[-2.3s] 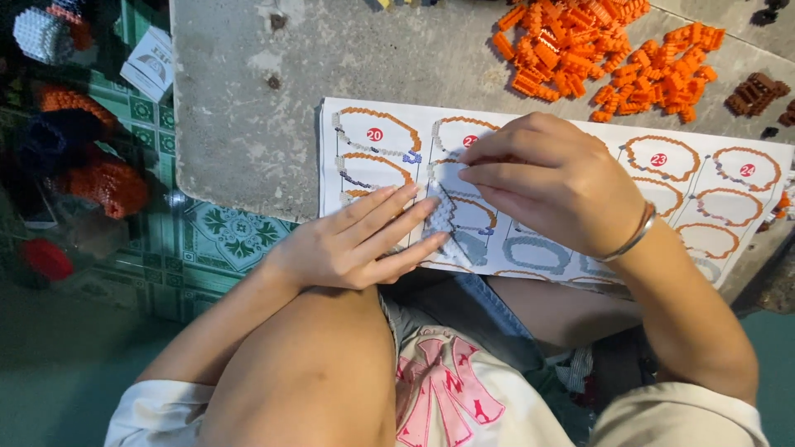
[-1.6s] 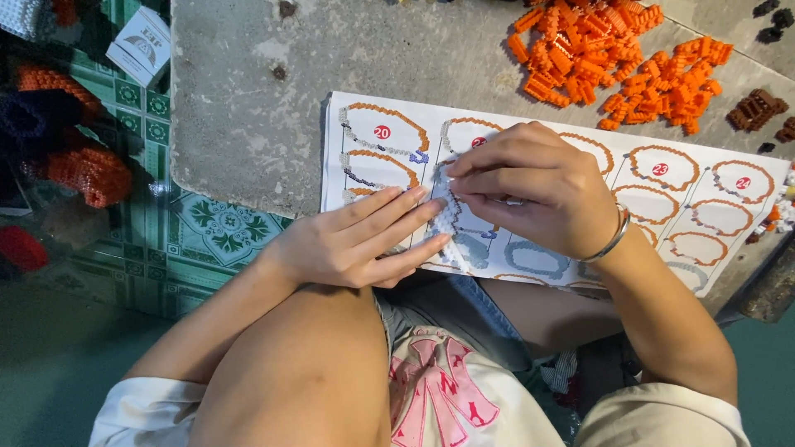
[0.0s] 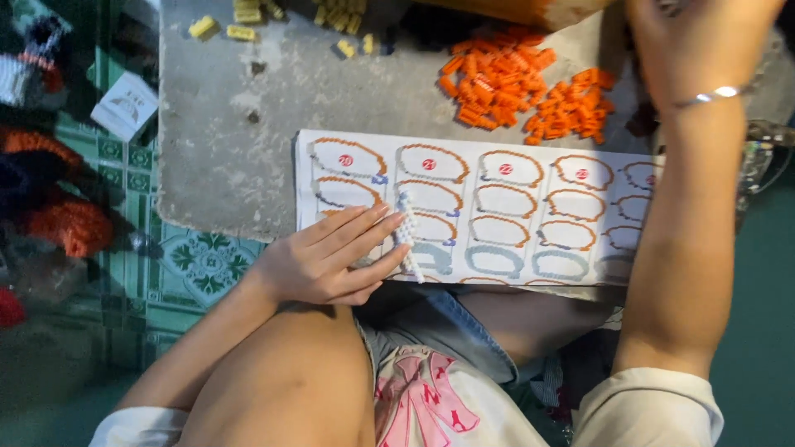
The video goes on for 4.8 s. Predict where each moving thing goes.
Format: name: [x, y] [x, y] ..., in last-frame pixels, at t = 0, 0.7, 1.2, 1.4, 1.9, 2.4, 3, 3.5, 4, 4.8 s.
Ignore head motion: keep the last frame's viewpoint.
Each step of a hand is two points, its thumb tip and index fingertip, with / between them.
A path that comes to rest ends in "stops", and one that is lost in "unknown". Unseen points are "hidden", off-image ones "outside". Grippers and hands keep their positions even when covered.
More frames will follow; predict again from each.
white building-block assembly: [406, 232] [378, 215] [374, 215] [373, 215] [373, 214] [371, 213] [367, 215] [406, 196] [426, 216] [435, 222]
left hand: [380, 284]/[405, 249] [366, 230]/[395, 222] [368, 230]/[402, 219] [370, 229]/[401, 219] [373, 229]/[402, 219] [370, 228]/[401, 219] [369, 228]/[401, 221] [345, 229]/[348, 215] [314, 225]/[323, 227] [224, 164]/[255, 184]

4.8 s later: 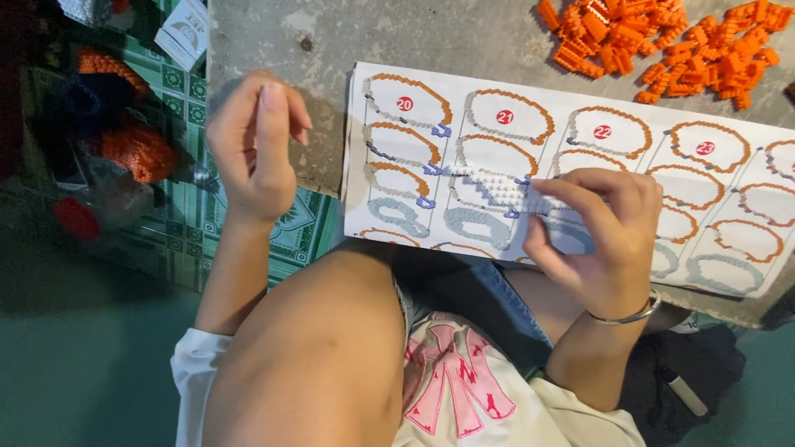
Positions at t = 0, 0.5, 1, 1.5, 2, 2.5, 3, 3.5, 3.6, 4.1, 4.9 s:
left hand: [275, 96]/[307, 124] [279, 91]/[312, 121] [278, 91]/[311, 120] [357, 170]/[332, 168] [359, 166]/[336, 172] stops
right hand: [534, 209]/[541, 186] [528, 209]/[537, 198] [527, 207]/[538, 199] [527, 207]/[537, 198] [523, 207]/[534, 198] [523, 205]/[534, 198] [522, 206]/[534, 197] [526, 207]/[542, 200] [526, 208]/[537, 211] [524, 206]/[532, 205] [537, 200]/[512, 194]

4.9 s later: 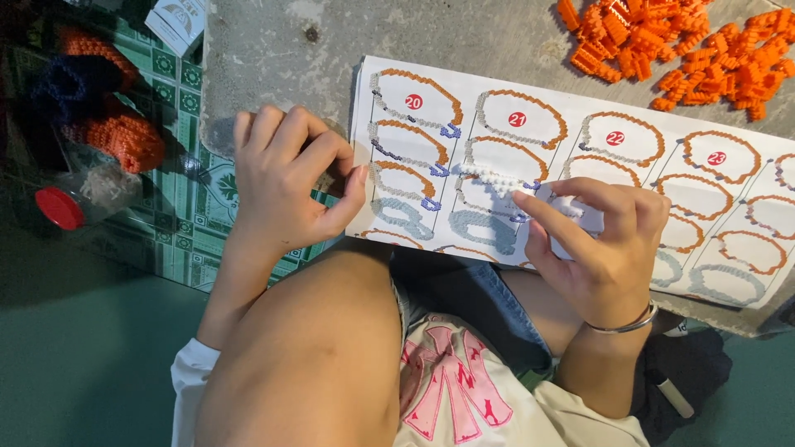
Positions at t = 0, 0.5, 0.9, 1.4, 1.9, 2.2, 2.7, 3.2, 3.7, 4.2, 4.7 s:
left hand: [359, 162]/[337, 170] [360, 163]/[339, 170] [361, 163]/[339, 171] [362, 161]/[342, 168] [364, 162]/[342, 168] [360, 180]/[346, 171] [366, 202]/[371, 178] [355, 229]/[370, 179] [357, 234]/[369, 179] stops
right hand: [545, 205]/[520, 199] [543, 206]/[540, 183] [544, 205]/[538, 186] [544, 203]/[541, 185] [544, 204]/[542, 189] stops

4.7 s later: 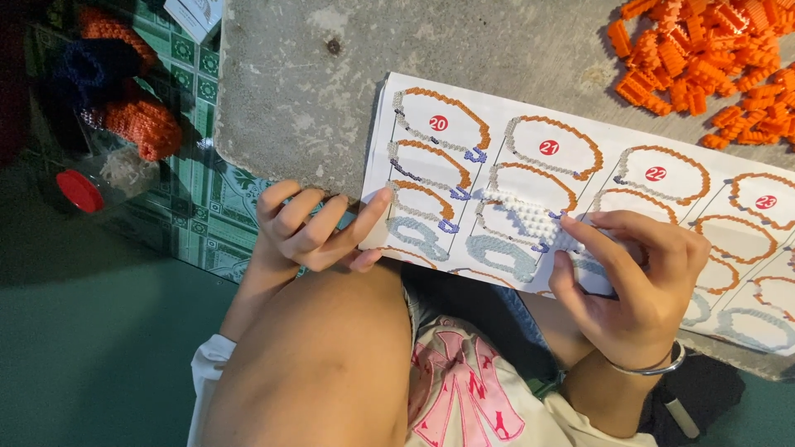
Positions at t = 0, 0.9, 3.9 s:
white building-block assembly: [538, 222] [557, 255] [561, 253]
left hand: [373, 254]/[386, 195] [389, 264]/[389, 197] [347, 288]/[341, 223]
right hand: [564, 237]/[566, 225] [568, 248]/[573, 236] [680, 252]/[693, 250]

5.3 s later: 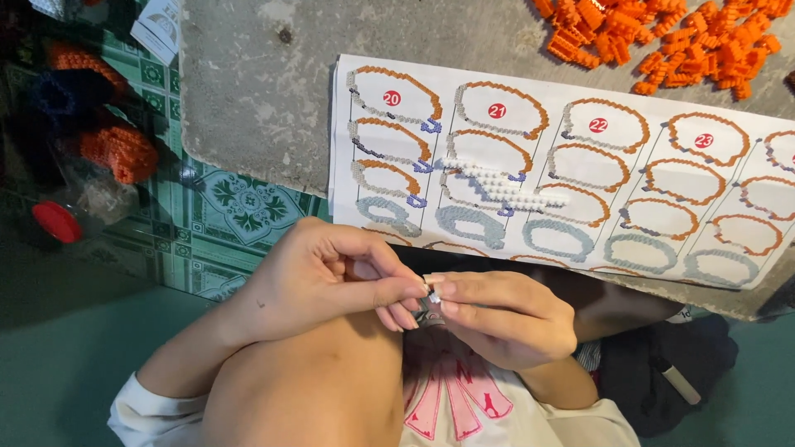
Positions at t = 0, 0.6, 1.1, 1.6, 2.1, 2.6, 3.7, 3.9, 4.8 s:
white building-block assembly: [501, 189] [501, 189] [501, 189] [501, 189] [513, 175] [509, 166] [512, 155] [509, 149] [480, 143]
small white block piece: [431, 294] [431, 293] [431, 253] [427, 220] [397, 162] [401, 142] [437, 178] [437, 181] [432, 183]
left hand: [415, 295]/[420, 297] [416, 293]/[418, 295] [422, 264]/[421, 265] [428, 235]/[435, 221] [399, 163]/[389, 126] [386, 152]/[392, 135] [419, 187]/[443, 160] [423, 188]/[441, 160] [423, 188]/[430, 171]
right hand: [434, 316]/[449, 308] [434, 313]/[447, 303] [432, 277]/[444, 268] [442, 235]/[465, 218] [476, 174]/[475, 170] [454, 184]/[465, 173] [453, 185]/[477, 176] [449, 181]/[468, 173] [439, 181]/[457, 169]

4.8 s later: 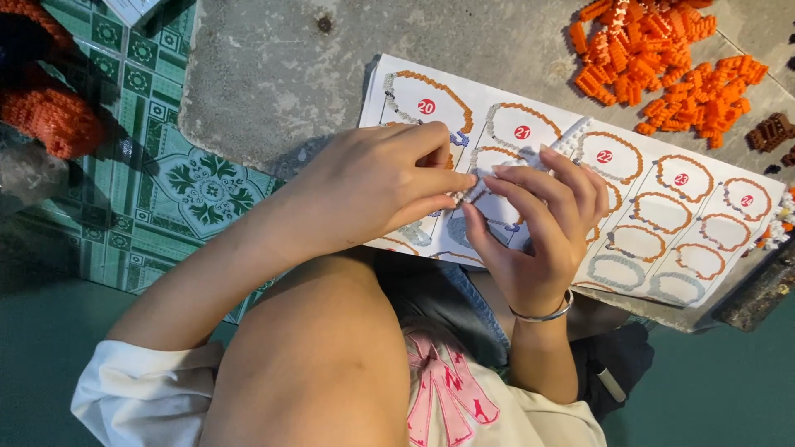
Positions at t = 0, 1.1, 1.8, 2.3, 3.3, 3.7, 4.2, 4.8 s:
white building-block assembly: [527, 163] [518, 162] [515, 152] [510, 149] stops
left hand: [449, 199]/[461, 183] [450, 198]/[456, 186] [457, 200]/[447, 190] stops

